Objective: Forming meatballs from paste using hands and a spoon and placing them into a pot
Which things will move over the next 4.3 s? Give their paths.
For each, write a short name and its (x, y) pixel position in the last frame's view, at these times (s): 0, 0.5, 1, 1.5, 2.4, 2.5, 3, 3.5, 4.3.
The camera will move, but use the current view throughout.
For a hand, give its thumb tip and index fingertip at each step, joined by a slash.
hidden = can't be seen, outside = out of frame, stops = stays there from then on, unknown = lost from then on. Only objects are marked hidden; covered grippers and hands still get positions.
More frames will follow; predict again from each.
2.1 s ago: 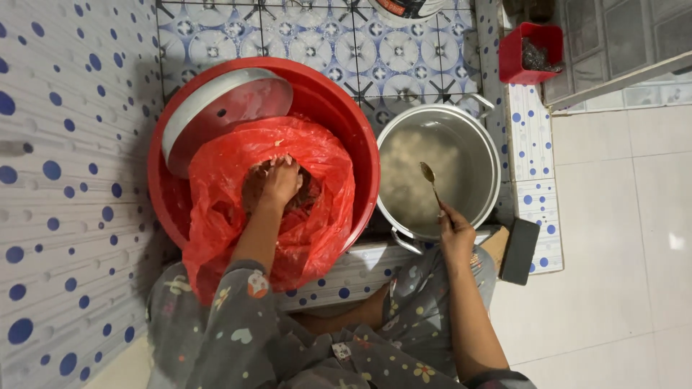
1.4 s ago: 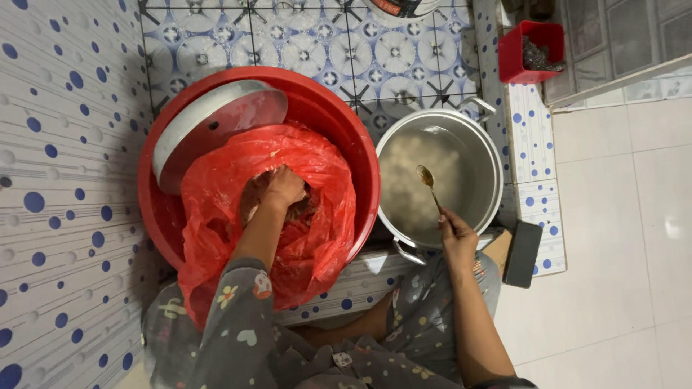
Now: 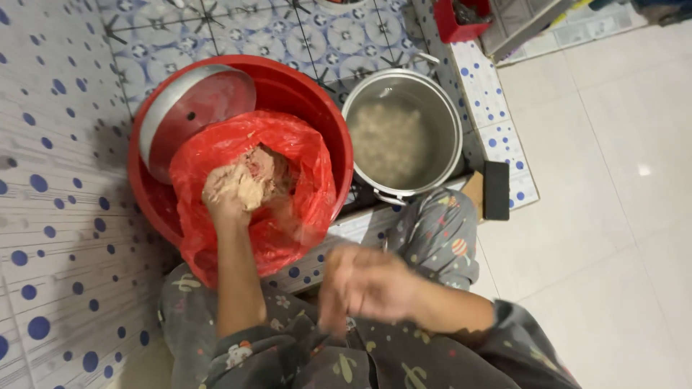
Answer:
gold metal spoon: hidden hidden (274, 222) (333, 180) (299, 157) (296, 156) (267, 161) (296, 183) (404, 157)
handful of pale meat paste: (239, 187) (257, 182) (244, 180) (250, 190) (256, 176) (259, 175) (262, 179) (256, 182) (256, 175)
pale round meatball: hidden hidden hidden hidden hidden hidden (258, 169) (275, 173) hidden
left hand: (243, 168)/(230, 169) (227, 161)/(243, 166) (247, 167)/(243, 158) (262, 163)/(253, 176) (259, 157)/(251, 160) (261, 160)/(252, 161) (274, 169)/(261, 162) (272, 184)/(269, 174) (270, 197)/(251, 173)
right hand: (345, 278)/(330, 276) outside (302, 260)/(295, 269) (342, 203)/(336, 207) (319, 183)/(309, 174) (317, 181)/(307, 169) (305, 184)/(289, 169) (324, 192)/(317, 185) (413, 167)/(409, 162)

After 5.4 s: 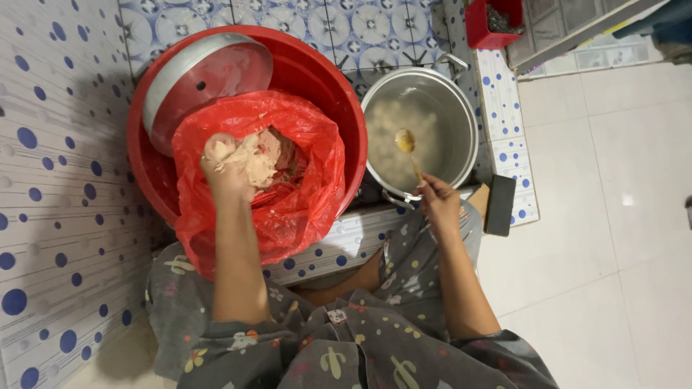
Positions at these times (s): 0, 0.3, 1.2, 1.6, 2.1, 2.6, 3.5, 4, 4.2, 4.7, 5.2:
gold metal spoon: (413, 161) (386, 175) (374, 178) (374, 176) (318, 158) (298, 173) (358, 161) (314, 181) (312, 192) (324, 203) (329, 198)
handful of pale meat paste: (245, 159) (255, 160) (265, 160) (261, 159) (272, 165) (268, 166) (269, 166) (278, 161) (263, 158) (256, 158) (253, 162)
pale round meatball: hidden hidden hidden (255, 146) (265, 155) (271, 160) hidden hidden hidden hidden hidden
left hand: (249, 142)/(233, 143) (246, 144)/(248, 132) (283, 155)/(274, 135) (279, 147)/(268, 159) (282, 160)/(280, 157) (290, 167)/(285, 148) (280, 143)/(268, 158) (304, 155)/(292, 139) (282, 143)/(272, 137) (275, 140)/(265, 154) (259, 143)/(253, 147)
right hand: (421, 182)/(420, 173) (399, 197)/(397, 187) (387, 199)/(384, 190) (387, 199)/(384, 189) (345, 188)/(333, 175) (324, 189)/(311, 182) (377, 182)/(371, 175) (333, 194)/(323, 189) (335, 208)/(327, 200) (345, 216)/(336, 210) (350, 213)/(341, 205)

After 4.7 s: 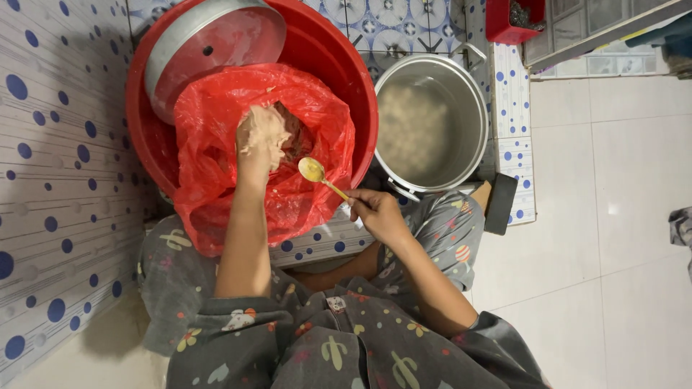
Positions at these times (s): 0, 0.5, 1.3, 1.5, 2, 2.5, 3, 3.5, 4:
gold metal spoon: (331, 186) (337, 181) (341, 177) (340, 177) (347, 150) (306, 137) (362, 144) (413, 131) (318, 170)
handful of pale meat paste: (266, 133) (261, 136) (270, 140) (273, 135) (274, 137) (277, 142) (278, 142) (277, 144) (281, 140)
pale round meatball: hidden hidden hidden hidden hidden (272, 130) (345, 125) hidden hidden
left hand: (287, 115)/(276, 129) (268, 117)/(263, 121) (289, 119)/(287, 126) (298, 129)/(286, 118) (295, 121)/(287, 120) (302, 141)/(294, 132) (294, 140)/(287, 141) (293, 132)/(280, 144) (289, 119)/(280, 128)
right hand: (351, 201)/(343, 194) (357, 198)/(348, 190) (360, 196)/(354, 187) (360, 196)/(354, 187) (367, 177)/(359, 165) (335, 168)/(321, 153) (387, 168)/(378, 159) (417, 156)/(414, 147) (345, 184)/(335, 176)

